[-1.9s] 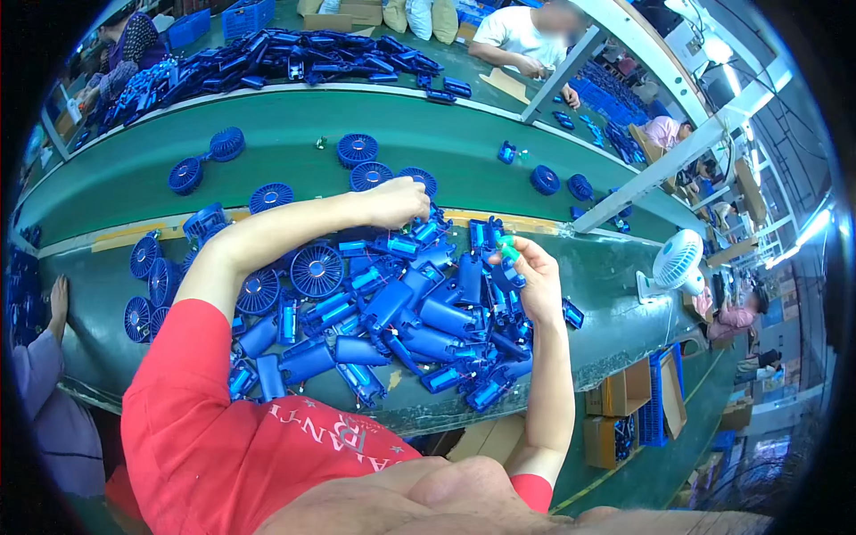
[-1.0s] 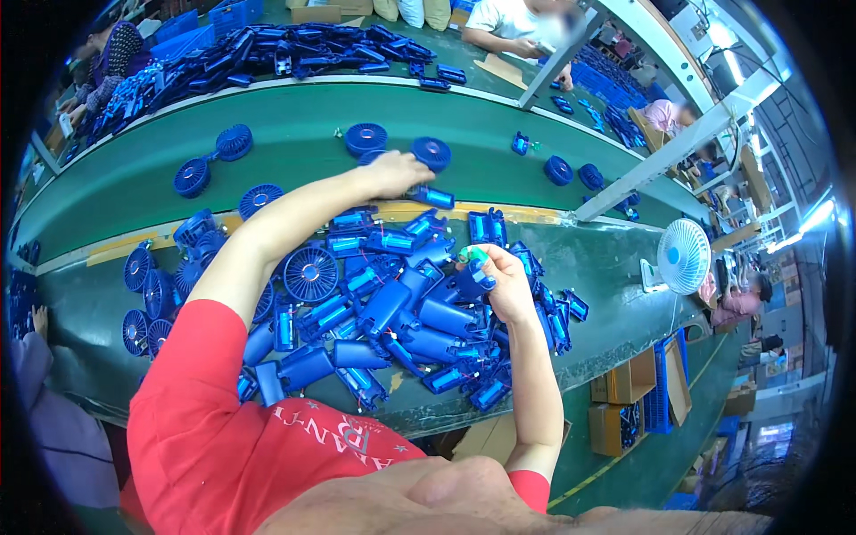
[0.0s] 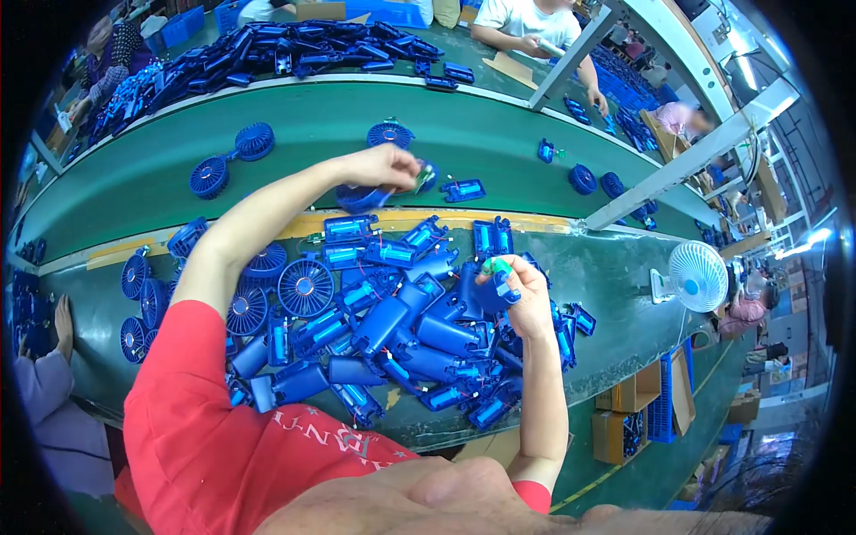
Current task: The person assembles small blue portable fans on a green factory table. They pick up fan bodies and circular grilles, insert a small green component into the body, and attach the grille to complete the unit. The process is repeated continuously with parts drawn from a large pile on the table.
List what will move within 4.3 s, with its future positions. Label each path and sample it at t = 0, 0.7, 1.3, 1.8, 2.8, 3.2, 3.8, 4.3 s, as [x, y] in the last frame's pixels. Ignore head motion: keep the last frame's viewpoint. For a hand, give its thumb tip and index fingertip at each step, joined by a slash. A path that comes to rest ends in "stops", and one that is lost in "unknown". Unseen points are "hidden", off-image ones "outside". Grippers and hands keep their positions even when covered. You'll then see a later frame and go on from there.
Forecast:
blue fan handle shell with battery: [498, 292] [495, 271] [502, 312] [418, 270] [432, 305] [441, 300] [442, 267] [455, 158]
round blue fan head: [421, 175] [339, 255] stops
round blue fan head: [361, 195] [289, 231] stops
round blue fan head: [389, 138] [413, 139] [370, 148] [371, 245] [380, 293] [380, 294] [388, 269] [450, 144]
left hand: [412, 188]/[413, 186] [418, 171]/[422, 148] [414, 176]/[413, 160] [399, 200]/[409, 187] [417, 237]/[430, 233] [420, 240]/[433, 235] [430, 224]/[433, 222] [345, 161]/[344, 148]
right hand: [500, 265]/[488, 267] [501, 249]/[489, 249] [528, 271]/[518, 270] [441, 221]/[429, 221] [443, 249]/[433, 255] [445, 251]/[436, 260] [443, 232]/[437, 239] [472, 141]/[467, 137]

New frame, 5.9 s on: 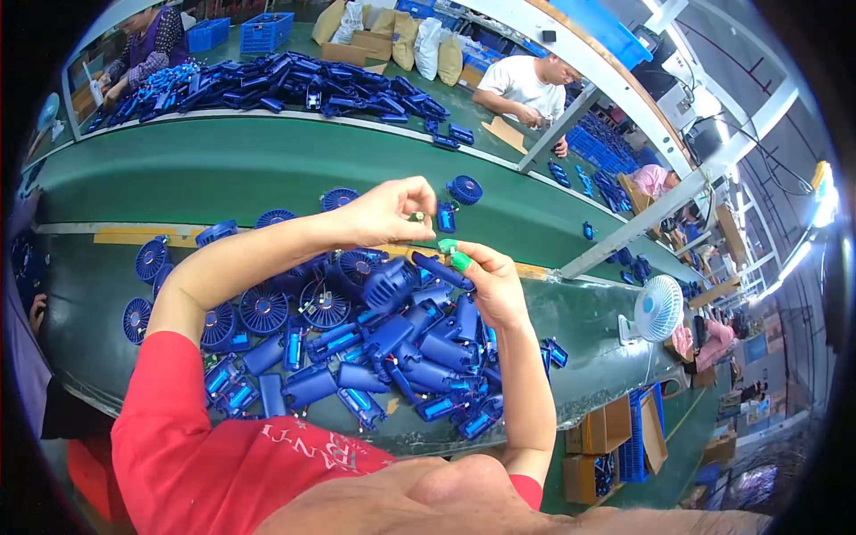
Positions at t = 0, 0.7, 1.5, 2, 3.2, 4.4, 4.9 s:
round blue fan head: [388, 285] [394, 316] [407, 304] [420, 247] [520, 229] stops
round blue fan head: [340, 202] [340, 202] [340, 202] [340, 202] [367, 213] [388, 303] [393, 311]
blue fan handle shell with battery: [443, 272] [445, 303] [459, 299] [474, 216] [531, 241] stops
blue fan handle shell with battery: hidden hidden hidden hidden [505, 257] [442, 315] [446, 272]
left hand: [432, 238]/[436, 223] [431, 266]/[446, 263] [433, 278]/[436, 273] [436, 198]/[435, 196] [389, 193]/[395, 186] [422, 270]/[432, 265] [422, 284]/[425, 280]
right hand: [453, 260]/[445, 245] [440, 284]/[436, 283] [444, 290]/[438, 288] [470, 204]/[464, 205] [513, 253]/[509, 251] [440, 287]/[433, 283] [440, 298]/[433, 297]

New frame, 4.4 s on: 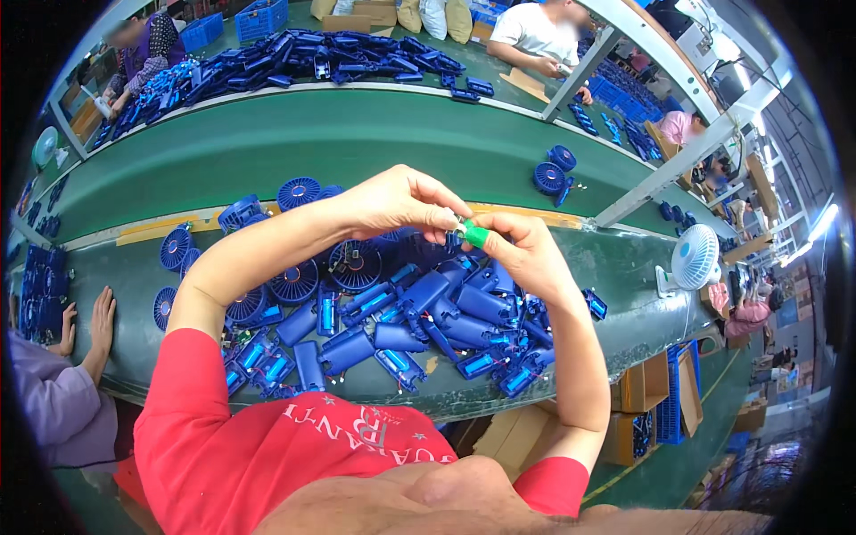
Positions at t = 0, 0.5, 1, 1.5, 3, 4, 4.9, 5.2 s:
round blue fan head: [386, 229] [386, 229] [386, 229] [386, 229] [394, 175] [397, 251] [415, 282] [419, 285]
round blue fan head: [417, 250] [424, 256] [425, 237] [439, 140] [509, 137] stops
blue fan handle shell with battery: [476, 257] [472, 215] [471, 210] [449, 137] [504, 164] stops
blue fan handle shell with battery: hidden hidden hidden [458, 223] [468, 248] [447, 270] [454, 298] [453, 304]
left hand: [454, 219]/[464, 214] [454, 233]/[458, 230] [458, 229]/[458, 224] [440, 148]/[438, 132] [373, 216]/[391, 206] [437, 230]/[433, 222] [438, 251]/[447, 245] [439, 255]/[448, 246]
right hand: [474, 235]/[467, 233] [474, 247]/[467, 247] [474, 236]/[465, 237] [484, 230]/[485, 220] [489, 237]/[483, 232] [455, 243]/[446, 246] [461, 266]/[467, 259] [463, 269]/[468, 262]

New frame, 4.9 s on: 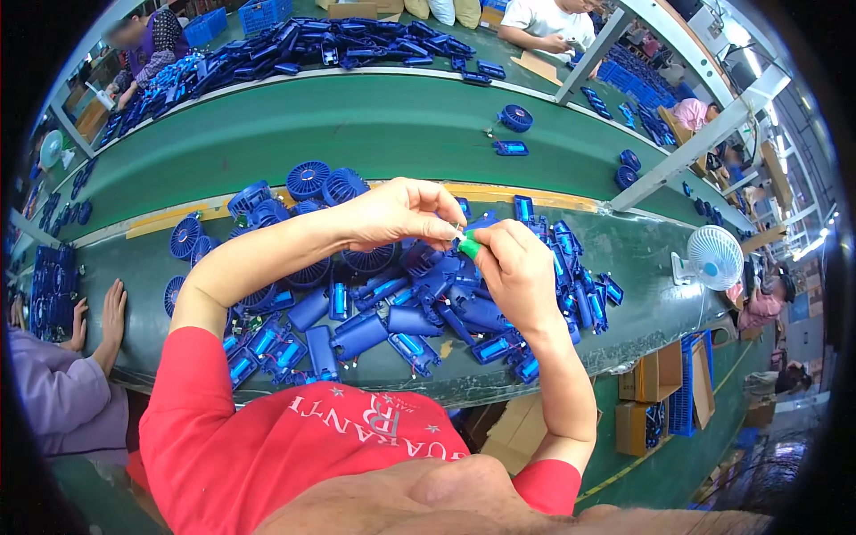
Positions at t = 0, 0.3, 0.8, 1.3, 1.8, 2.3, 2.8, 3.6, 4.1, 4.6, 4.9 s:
round blue fan head: [428, 261] [431, 265] [436, 267] [432, 176] [423, 103] stops
round blue fan head: [344, 189] [344, 189] [344, 189] [344, 189] [339, 177] [342, 183] [331, 208] [316, 285] [307, 217] [409, 139] [418, 139]
blue fan handle shell with battery: [468, 278] [468, 284] [470, 274] [449, 144] [400, 97] stops
blue fan handle shell with battery: hidden hidden hidden [405, 194] [405, 194] [406, 195] [431, 223] [355, 276] [316, 200] [413, 127] [406, 121]
left hand: [452, 231]/[460, 226] [453, 236]/[462, 227] [449, 247]/[457, 238] [444, 137]/[439, 131] [359, 242]/[372, 229] [355, 153]/[346, 140] [400, 190]/[407, 186] [415, 246]/[422, 239] [413, 203]/[416, 196] [352, 190]/[351, 178] [356, 201]/[357, 191]
right hand: [476, 247]/[481, 239] [478, 250]/[482, 243] [478, 260]/[477, 246] [510, 170]/[510, 155] [454, 198]/[446, 189] [449, 192]/[454, 188] [454, 202]/[443, 202] [434, 258]/[436, 260] [434, 212]/[426, 212] [459, 135]/[453, 129] [459, 155]/[457, 137]

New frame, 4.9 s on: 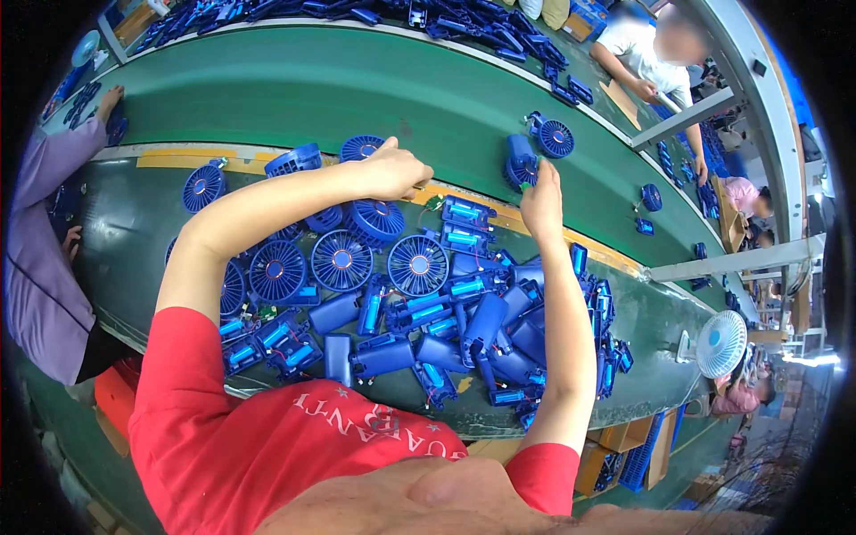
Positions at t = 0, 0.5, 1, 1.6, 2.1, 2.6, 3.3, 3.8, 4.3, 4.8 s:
round blue fan head: [520, 171] [631, 280] stops
blue fan handle shell with battery: [520, 151] [632, 256] stops
round blue fan head: [362, 151] [350, 145] [441, 214] [493, 323] [500, 356] [461, 312] [519, 160] stops
blue fan handle shell with battery: [467, 213] [467, 213] [532, 225] [529, 333] [529, 365] [517, 313] [504, 187] stops
round blue fan head: [417, 265] [417, 265] [417, 265] [417, 265] [417, 265] [417, 265] [417, 265] [425, 256] [432, 236] [425, 252]
blue fan handle shell with battery: hidden hidden hidden hidden hidden hidden [466, 239] [466, 239] [455, 233] [512, 248]
left hand: [410, 195]/[414, 184] [413, 153]/[410, 145] [448, 150]/[459, 124] [519, 272]/[530, 263] [513, 292]/[524, 283] [515, 251]/[518, 240] [427, 218]/[413, 194] [448, 193]/[447, 189] [449, 183]/[453, 176] [456, 194]/[468, 187]
right hand: [533, 180]/[537, 159] [492, 229]/[497, 219] [553, 218]/[557, 211] [542, 290]/[548, 268] [530, 308]/[541, 282] [533, 256]/[540, 234] [473, 267]/[477, 259] [513, 267]/[514, 257] [469, 254]/[478, 250] [535, 252]/[534, 239]

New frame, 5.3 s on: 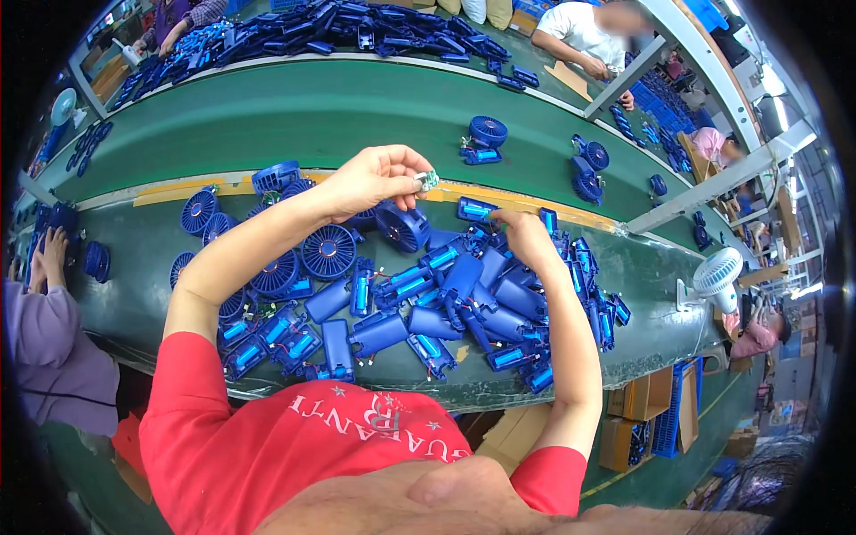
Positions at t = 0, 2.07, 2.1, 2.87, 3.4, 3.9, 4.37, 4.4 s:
round blue fan head: [401, 225] [398, 273] [398, 273] [398, 283] [408, 286] [447, 149] [470, 143] [470, 143]
blue fan handle shell with battery: [477, 210] [457, 292] [458, 295] [455, 305] [473, 308] [454, 173] [472, 163] [472, 163]
round blue fan head: [359, 198] [359, 198] [359, 198] [359, 198] [359, 198] [359, 198] [369, 168] [368, 162]
left hand: [421, 180]/[429, 175] [446, 244]/[455, 238] [446, 245]/[454, 239] [444, 260]/[454, 251] [449, 267]/[457, 255] [432, 164]/[438, 141] [371, 194]/[372, 158] [370, 186]/[369, 153]
right hand: [508, 228]/[494, 219] [459, 260]/[458, 255] [459, 262]/[458, 256] [461, 279]/[461, 271] [461, 274]/[462, 265] [476, 222]/[475, 206] [459, 236]/[463, 220] [459, 232]/[465, 217]

